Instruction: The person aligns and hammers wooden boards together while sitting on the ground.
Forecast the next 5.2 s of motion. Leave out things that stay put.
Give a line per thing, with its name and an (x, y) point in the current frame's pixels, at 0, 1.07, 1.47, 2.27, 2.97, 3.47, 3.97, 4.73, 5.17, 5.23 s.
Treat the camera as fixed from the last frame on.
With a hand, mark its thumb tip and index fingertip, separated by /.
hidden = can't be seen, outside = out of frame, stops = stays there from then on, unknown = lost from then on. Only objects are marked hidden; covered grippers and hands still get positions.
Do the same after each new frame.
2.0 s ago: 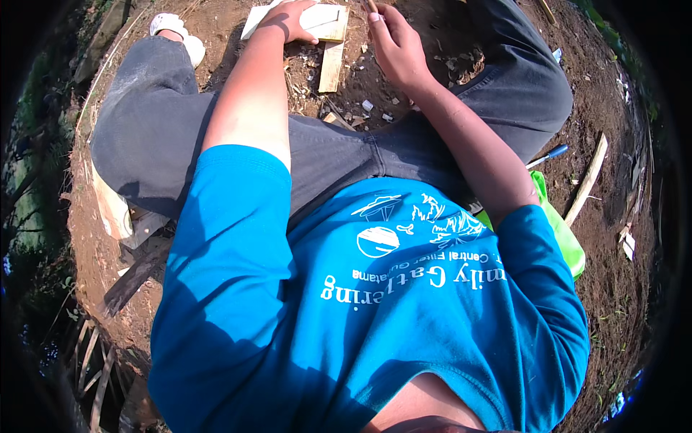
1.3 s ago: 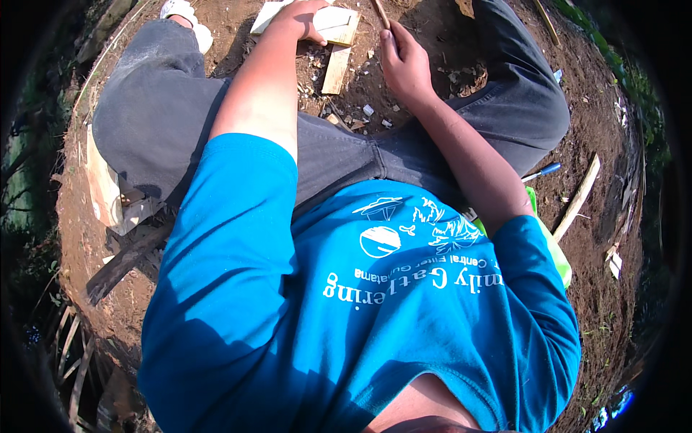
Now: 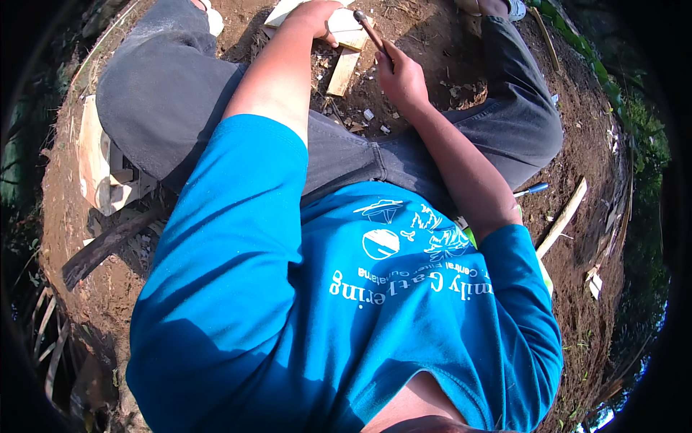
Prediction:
wooden-handled hammer: (376, 41) (360, 41) (393, 27) (433, 19) (431, 30) (428, 46) (426, 46) (423, 30) (402, 27) (424, 22)
L-shaped nailed wooden boards: (346, 32) (332, 33) (353, 34) (358, 34) (338, 24) (339, 33) (340, 33) (339, 33) (348, 36) (347, 35)
left hand: (343, 24)/(340, 15) (334, 25)/(330, 19) (344, 16)/(338, 16) (338, 46)/(341, 22) (316, 31)/outside (318, 44)/(341, 9) (319, 44)/(339, 8) (321, 45)/(342, 9) (328, 40)/(343, 12) (325, 42)/(338, 15)
right hand: (381, 47)/(386, 32) (362, 55)/(369, 45) (391, 45)/(388, 40) (425, 23)/(413, 14) (433, 23)/(421, 24) (437, 20)/(426, 15) (435, 20)/(426, 13) (425, 23)/(419, 16) (400, 39)/(399, 33) (415, 24)/(408, 16)

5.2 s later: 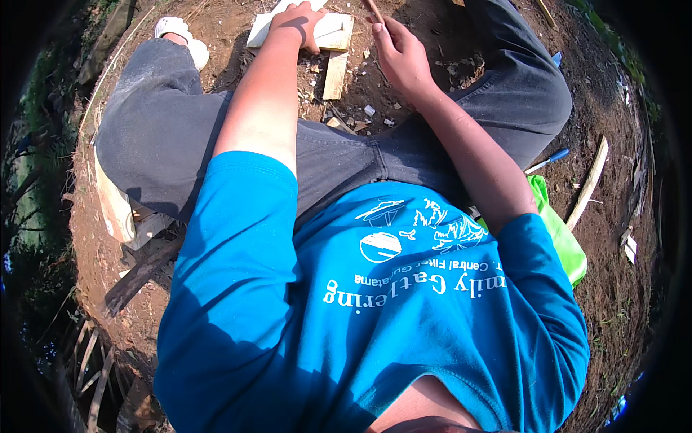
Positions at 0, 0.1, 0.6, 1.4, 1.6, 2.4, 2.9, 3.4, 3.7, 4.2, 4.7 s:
wooden-handled hammer: (376, 14) (394, 4) (362, 12) (371, 9) outside outside (373, 33) outside (375, 12) outside (367, 33)
left hand: (312, 44)/(319, 13) (309, 46)/(314, 17) (313, 39)/(312, 25) (315, 35)/(311, 24) (313, 39)/(310, 28) (324, 29)/(321, 21) (318, 32)/(318, 17) (313, 50)/(313, 26) (312, 51)/(310, 28) (319, 49)/(315, 30) (332, 40)/(318, 25)
right hand: (377, 27)/(376, 21) (385, 9)/(376, 2) (377, 31)/(369, 24) (380, 22)/(377, 32) outside (392, 10)/(392, 16) (372, 37)/(383, 41) (374, 14)/(382, 24) (372, 27)/(380, 33) outside/(398, 6) (382, 38)/(390, 42)

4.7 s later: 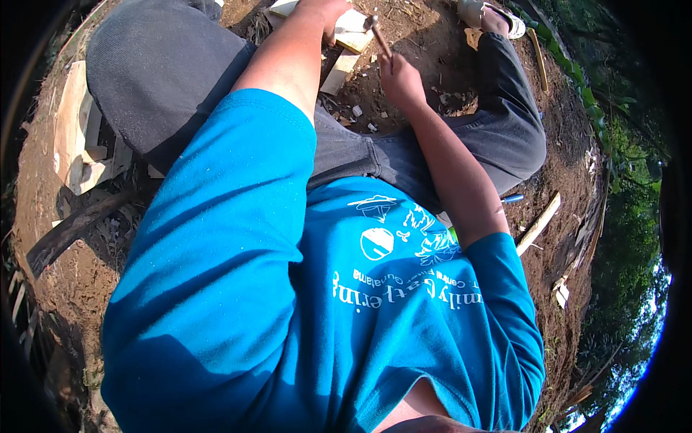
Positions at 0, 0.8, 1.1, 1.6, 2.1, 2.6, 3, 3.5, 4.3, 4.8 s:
wooden-handled hammer: (382, 41) (387, 38) (386, 50) (411, 25) (452, 30) (423, 41) (409, 91) (419, 45) (424, 38) (385, 48)
left hand: (342, 37)/(333, 20) (320, 40)/(327, 17) (320, 39)/(327, 16) (315, 39)/(324, 18) (317, 41)/(324, 20) (330, 56)/(348, 11) (331, 70)/(351, 14) (328, 69)/(349, 14) (335, 72)/(328, 7) (344, 69)/(336, 9)
right hand: (394, 50)/(398, 57) (387, 46)/(394, 57) (389, 48)/(391, 57) (391, 30)/(394, 46) (395, 32)/(396, 52) (410, 26)/(407, 41) (414, 25)/(407, 41) (410, 29)/(401, 44) (401, 33)/(397, 36) (393, 54)/(397, 61)

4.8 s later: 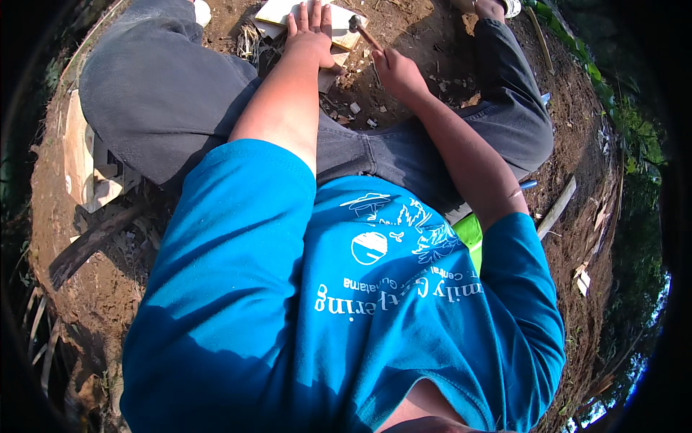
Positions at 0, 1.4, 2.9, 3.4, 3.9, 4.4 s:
wooden-handled hammer: (371, 40) (385, 13) (369, 30) outside (376, 41) (386, 13)
left hand: (337, 66)/(320, 7) (332, 63)/(317, 5) (330, 65)/(299, 10) (331, 68)/(298, 7) unknown
right hand: (379, 45)/(385, 52) (380, 36)/(388, 51) (365, 45)/(379, 61) (395, 9)/(389, 27) (374, 38)/(384, 51) (375, 27)/(384, 40)

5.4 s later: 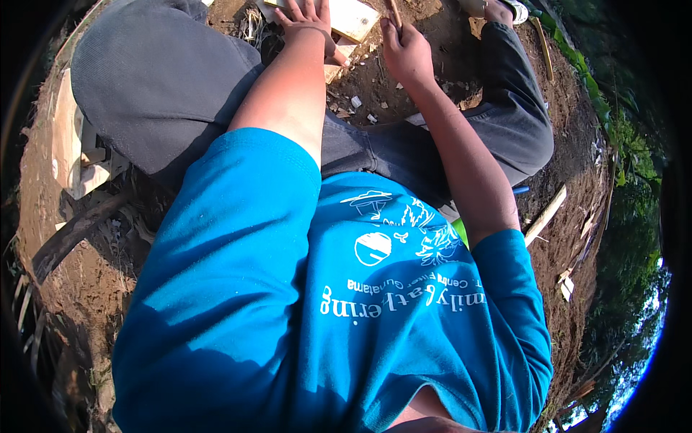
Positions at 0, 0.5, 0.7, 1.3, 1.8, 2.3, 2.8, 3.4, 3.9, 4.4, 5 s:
wooden-handled hammer: (395, 14) (384, 35) (398, 16) (428, 35) (405, 31) (391, 25) (387, 26) (397, 31) (438, 57) (411, 68) (432, 87)
L-shaped nailed wooden boards: (349, 19) (345, 20) (342, 17) (347, 22) (357, 30) (353, 11) (353, 11) (358, 6) (412, 3) (385, 13) (382, 35)
left hand: (339, 56)/outside (336, 55)/outside (324, 49)/outside (318, 50)/(373, 13) (336, 40)/(368, 5) (344, 21)/outside (340, 23)/outside (347, 21)/outside (367, 17)/outside (341, 40)/outside (340, 41)/outside
right hand: (379, 26)/(387, 40) (374, 42)/(385, 53) (392, 31)/(395, 47) (424, 15)/(416, 28) (367, 44)/(388, 51) (359, 52)/(381, 47) (358, 54)/(377, 46) (364, 38)/(366, 42) (441, 66)/(386, 54) (406, 81)/(362, 79) (435, 89)/(376, 85)

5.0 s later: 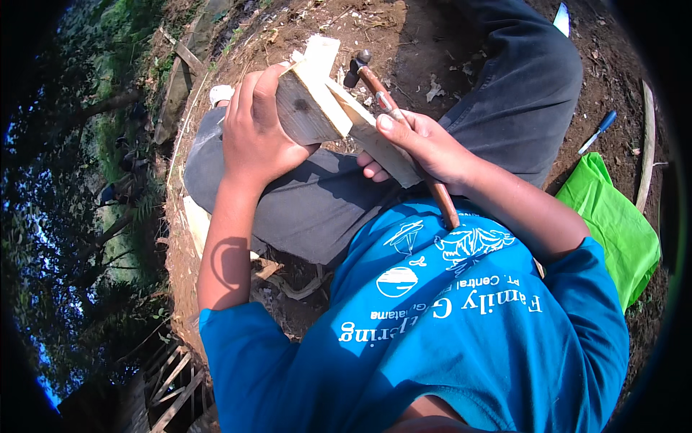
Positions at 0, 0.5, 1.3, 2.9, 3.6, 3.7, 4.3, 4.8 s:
wooden-handled hammer: (390, 108) (356, 74) (366, 83) (415, 33) (380, 48) (370, 36) (364, 46) (384, 58)
L-shaped nailed wooden boards: (323, 110) (276, 80) (283, 86) (348, 47) (361, 64) (357, 65) (359, 63) (366, 63)
left hand: (318, 125)/(286, 64) (299, 105)/(229, 49) (302, 114)/(235, 55) (351, 68)/(322, 35) (358, 86)/(339, 60) (353, 89)/(333, 64) (358, 93)/(333, 62) (360, 87)/(338, 58)
right hand: (375, 117)/(362, 135) (322, 95)/(348, 109) (332, 103)/(355, 121) (396, 30)/(399, 41) (389, 59)/(392, 52) (364, 52)/(370, 45) (376, 60)/(373, 50) (392, 67)/(396, 59)

